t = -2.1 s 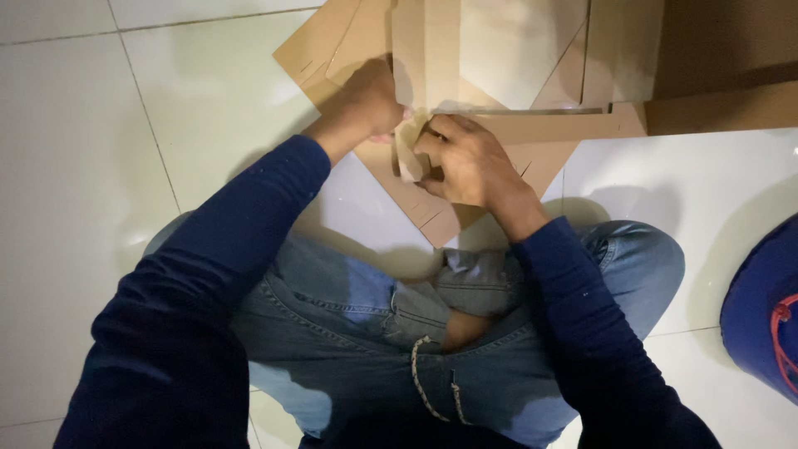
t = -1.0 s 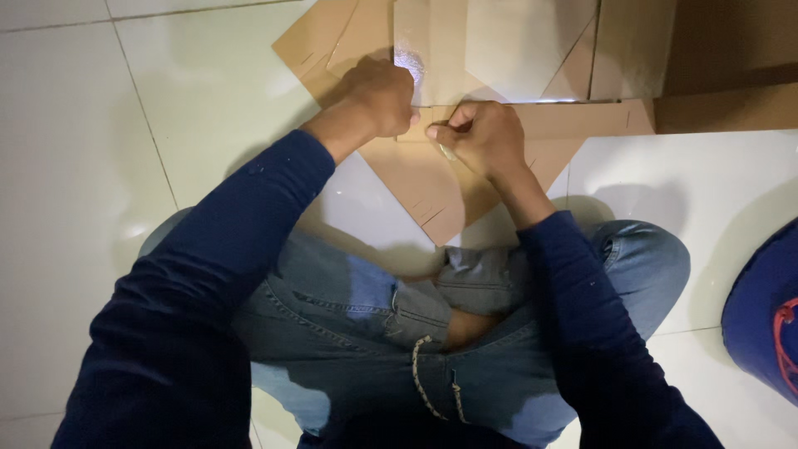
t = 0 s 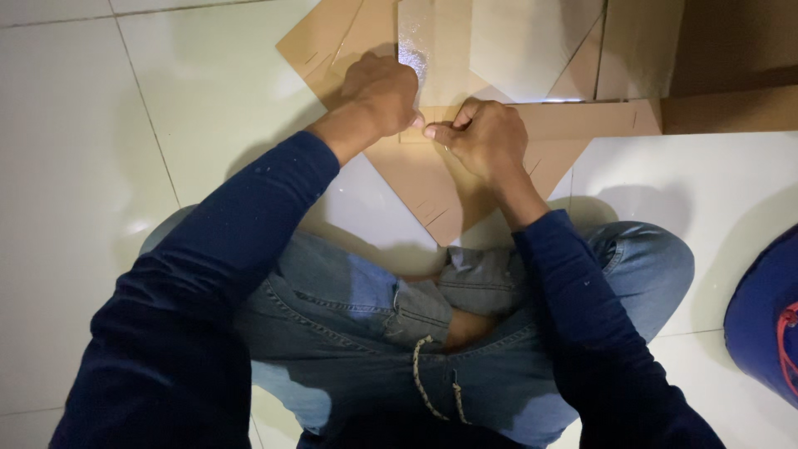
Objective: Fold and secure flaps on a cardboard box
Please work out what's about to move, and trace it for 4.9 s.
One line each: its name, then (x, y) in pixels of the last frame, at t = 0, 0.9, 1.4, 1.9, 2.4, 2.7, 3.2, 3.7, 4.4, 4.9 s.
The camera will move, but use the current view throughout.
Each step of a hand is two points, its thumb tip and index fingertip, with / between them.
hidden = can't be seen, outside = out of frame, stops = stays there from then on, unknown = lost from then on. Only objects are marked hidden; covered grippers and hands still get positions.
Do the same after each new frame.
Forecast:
brown cardboard box with window lid: (608, 60) (608, 62) (612, 61) (612, 55) (638, 45) (658, 40) (682, 41) (692, 101) (669, 87) (653, 87)
left hand: (424, 124)/(402, 99) (428, 125)/(391, 81) (426, 126)/(384, 83) (421, 116)/(382, 75) (418, 83)/(412, 55) (446, 66)/(436, 76) outside (498, 189)/(477, 161) (515, 188)/(480, 174) (471, 130)/(502, 88)
right hand: (426, 130)/(457, 136) (428, 138)/(446, 136) (419, 138)/(439, 144) (447, 135)/(457, 133) (452, 133)/(450, 127) (435, 149)/(465, 73) (506, 136)/(523, 133) (529, 184)/(565, 148) (568, 162)/(565, 166) (470, 192)/(491, 206)

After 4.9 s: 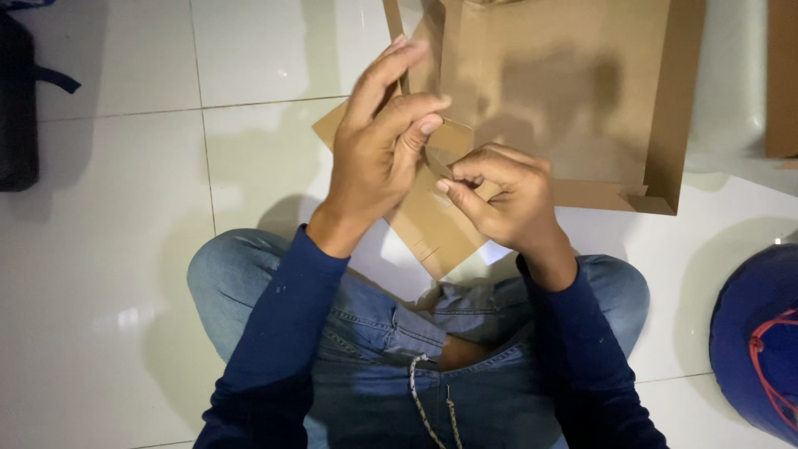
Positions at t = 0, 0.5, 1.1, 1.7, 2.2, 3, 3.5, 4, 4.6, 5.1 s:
brown cardboard box with window lid: (524, 100) (510, 96) (460, 108) (443, 105) (434, 98) (433, 98) (450, 95) (467, 113) (501, 102) (451, 120)
left hand: (430, 116)/(448, 103) (418, 150)/(378, 52) (329, 121)/(358, 67) (281, 79)/(283, 47) (327, 77)/(330, 79) (327, 73)/(321, 64) (253, 30)/(242, 8) (263, 4)/outside (338, 32)/(339, 49) (311, 33)/(316, 40)
right hand: (441, 179)/(455, 188) (436, 183)/(436, 181) (608, 83)/(618, 82) outside unknown

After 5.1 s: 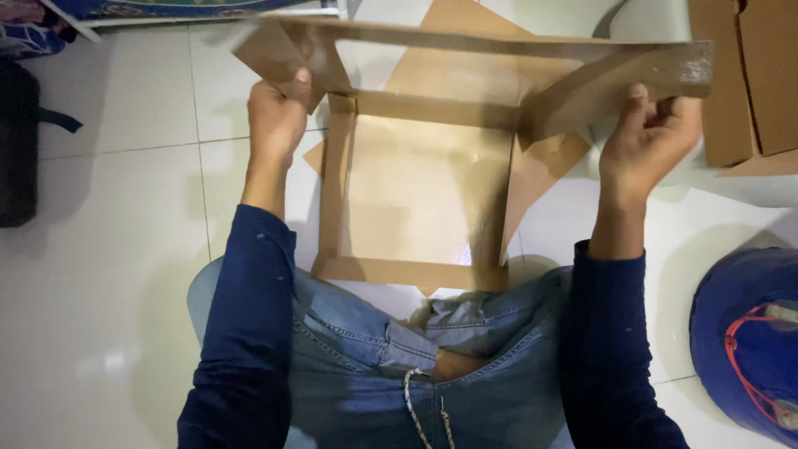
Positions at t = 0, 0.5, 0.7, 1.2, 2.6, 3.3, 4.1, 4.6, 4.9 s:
brown cardboard box with window lid: (430, 143) (436, 139) (430, 139) (433, 140) (415, 140) (434, 140) (422, 151) (428, 126) (432, 143)
left hand: (302, 72)/(307, 78) (303, 56)/(315, 51) (294, 51)/(310, 54) (302, 68)/(317, 48) (498, 197)/(468, 165) (453, 163)/(444, 167) (464, 159)/(454, 178) (466, 154)/(451, 133) (464, 157)/(455, 158)
right hand: (645, 81)/(644, 91) (645, 79)/(676, 61) (645, 83)/(655, 78) (674, 102)/(689, 92) (493, 173)/(499, 180) (502, 160)/(497, 162) (487, 158)/(503, 146) (516, 128)/(520, 126) (497, 160)/(500, 165)

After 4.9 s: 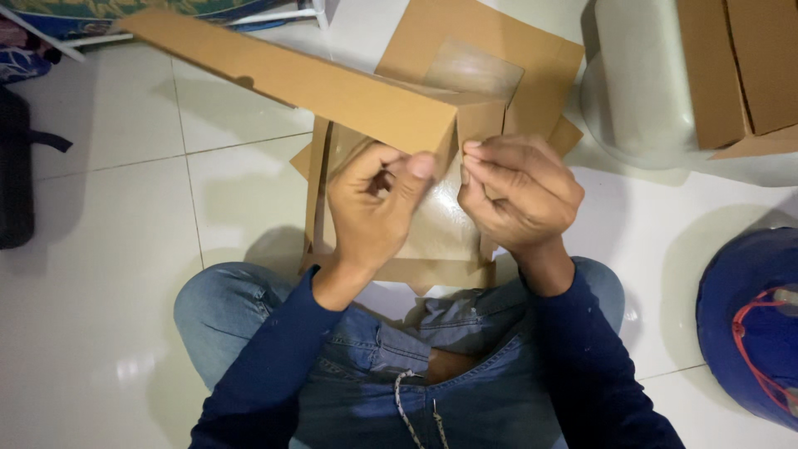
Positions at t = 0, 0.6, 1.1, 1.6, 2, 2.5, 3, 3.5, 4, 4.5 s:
brown cardboard box with window lid: (393, 147) (389, 150) (381, 153) (355, 157) stops
left hand: (425, 159)/(420, 160) (403, 165)/(398, 184) (412, 167)/(414, 173) (418, 153)/(423, 158) (420, 152)/(427, 155) (423, 152)/(432, 153) (422, 153)/(433, 154) (423, 160)/(433, 158) (430, 161)/(433, 169) (438, 166)/(435, 162)
right hand: (460, 160)/(465, 165) (448, 186)/(472, 107) (449, 170)/(471, 119) (465, 149)/(470, 138) (465, 149)/(465, 140) (457, 151)/(460, 140) (462, 150)/(464, 146) (458, 153)/(458, 149) (452, 158)/(453, 155) (445, 165)/(447, 163)

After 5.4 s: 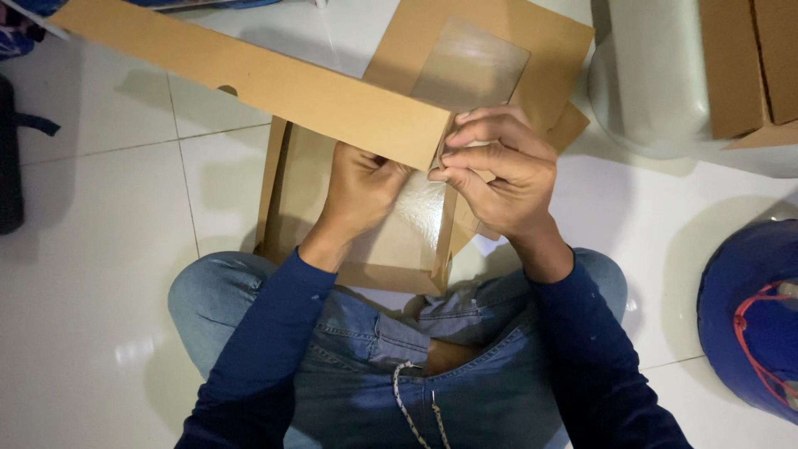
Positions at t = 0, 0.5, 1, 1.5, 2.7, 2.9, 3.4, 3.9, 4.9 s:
brown cardboard box with window lid: (349, 147) (349, 148) (349, 150) (349, 153) (352, 158) (353, 156) (385, 157) (470, 137) (491, 141)
left hand: (432, 149)/(434, 127) (425, 161)/(429, 133) (417, 147)/(428, 134) (433, 164)/(436, 174) (399, 121)/(395, 110) (416, 133)/(407, 131) (381, 103)/(379, 93) (378, 106)/(383, 149) (352, 130)/(370, 115)
right hand: (432, 167)/(446, 158) (427, 171)/(451, 147) (426, 164)/(449, 140) (446, 147)/(466, 93) (451, 182)/(463, 107) (445, 146)/(454, 112) (475, 142)/(481, 96) (595, 108)/(597, 54) (503, 151)/(530, 91)

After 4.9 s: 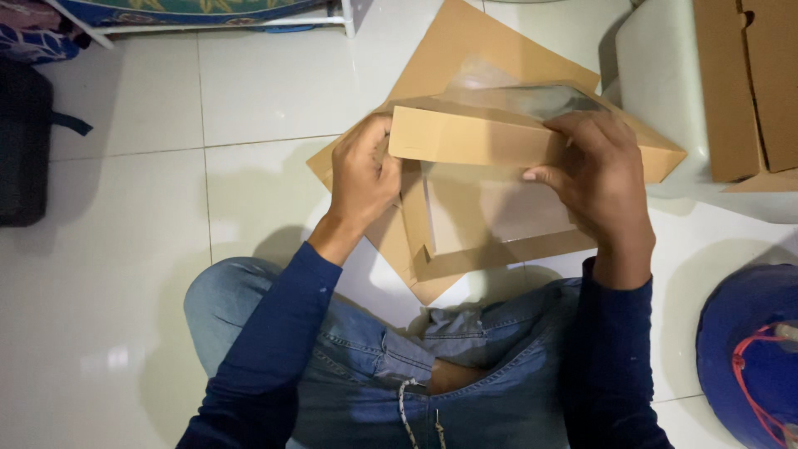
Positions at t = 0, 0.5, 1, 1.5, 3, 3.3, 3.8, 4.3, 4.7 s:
left hand: (383, 149)/(402, 137) (409, 138)/(414, 140) (409, 137)/(413, 139) (417, 146)/(422, 146) (382, 139)/(388, 131) (425, 166)/(433, 169) (423, 168)/(426, 195) (435, 168)/(444, 167) (440, 168)/(446, 164)
right hand: (521, 179)/(548, 126) (533, 156)/(551, 122) (530, 157)/(550, 126) (537, 154)/(555, 134) (541, 160)/(579, 107) (462, 216)/(511, 154) (449, 209)/(514, 145) (493, 204)/(511, 172) (487, 197)/(513, 157)

